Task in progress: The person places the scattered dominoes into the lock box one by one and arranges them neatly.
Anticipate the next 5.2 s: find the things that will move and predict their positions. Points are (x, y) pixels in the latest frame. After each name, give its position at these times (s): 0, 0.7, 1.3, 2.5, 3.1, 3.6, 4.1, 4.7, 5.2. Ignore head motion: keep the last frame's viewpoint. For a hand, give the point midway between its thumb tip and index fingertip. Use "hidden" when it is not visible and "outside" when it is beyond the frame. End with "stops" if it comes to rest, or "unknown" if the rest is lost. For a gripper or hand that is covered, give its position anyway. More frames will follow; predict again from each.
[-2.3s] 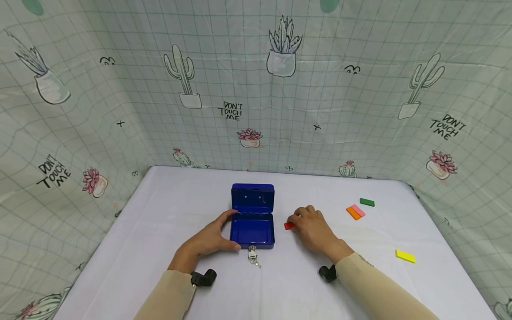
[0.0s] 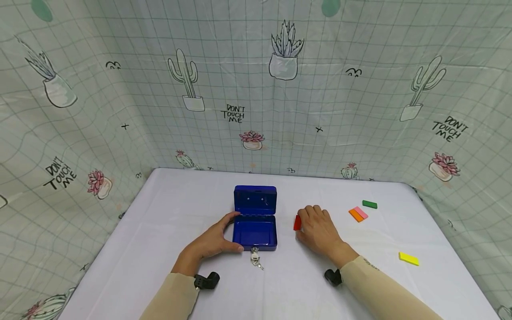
red domino: (298, 222) (290, 218) (277, 220) (247, 223) (241, 226) (239, 229) stops
right hand: (302, 222) (294, 218) (280, 219) (250, 222) (244, 224) (242, 226) (243, 227) (242, 229) (243, 223)

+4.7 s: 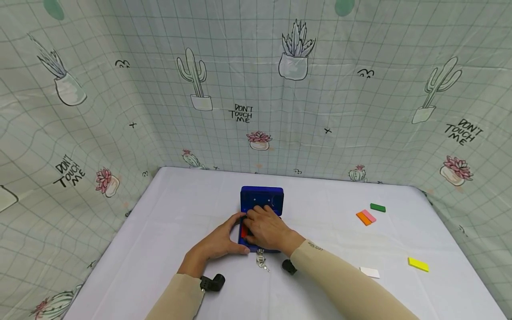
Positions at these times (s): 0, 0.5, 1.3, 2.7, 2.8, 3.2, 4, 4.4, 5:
white domino: (370, 272) (370, 272) hidden hidden hidden hidden (365, 262) (365, 262) (361, 260)
right hand: (248, 230) (249, 224) (288, 220) (362, 265) (361, 267) (361, 268) (367, 260) (367, 261) (360, 256)

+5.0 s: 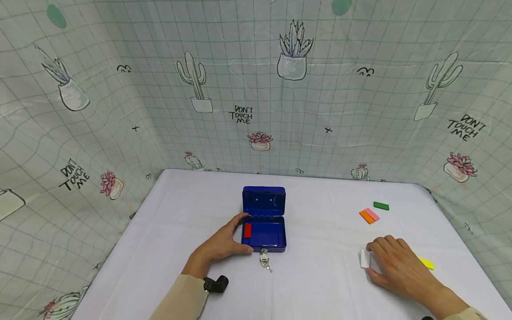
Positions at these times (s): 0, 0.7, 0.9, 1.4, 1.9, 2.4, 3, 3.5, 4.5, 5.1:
white domino: (364, 259) (348, 247) (342, 244) (329, 237) (316, 232) (303, 229) (293, 226) (284, 224) (262, 225) (257, 227)
right hand: (363, 255) (350, 245) (346, 241) (335, 235) (321, 230) (307, 228) (297, 225) (288, 223) (266, 224) (262, 226)

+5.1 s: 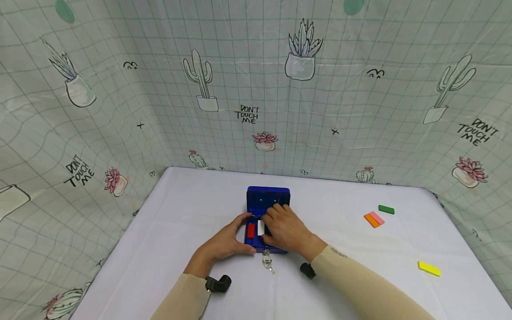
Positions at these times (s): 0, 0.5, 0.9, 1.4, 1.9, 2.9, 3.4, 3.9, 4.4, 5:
right hand: (266, 227) (264, 228) (263, 229) (262, 230) (262, 231) (264, 226) (270, 224) (286, 222) (316, 221) (355, 229)

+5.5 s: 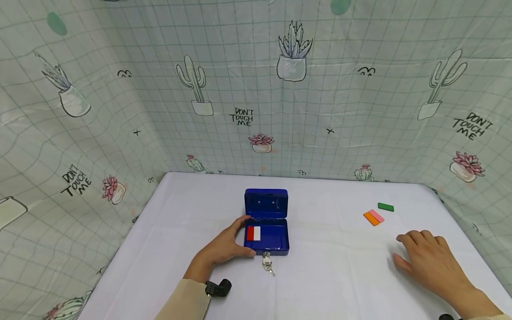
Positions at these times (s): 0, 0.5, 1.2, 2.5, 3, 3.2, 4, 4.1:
yellow domino: (428, 265) (428, 265) (428, 268) (428, 264) (420, 260) (413, 257) (382, 242) (380, 241)
right hand: (392, 243) (415, 259) (422, 266) (429, 265) (413, 259) (411, 258) (383, 243) (381, 242)

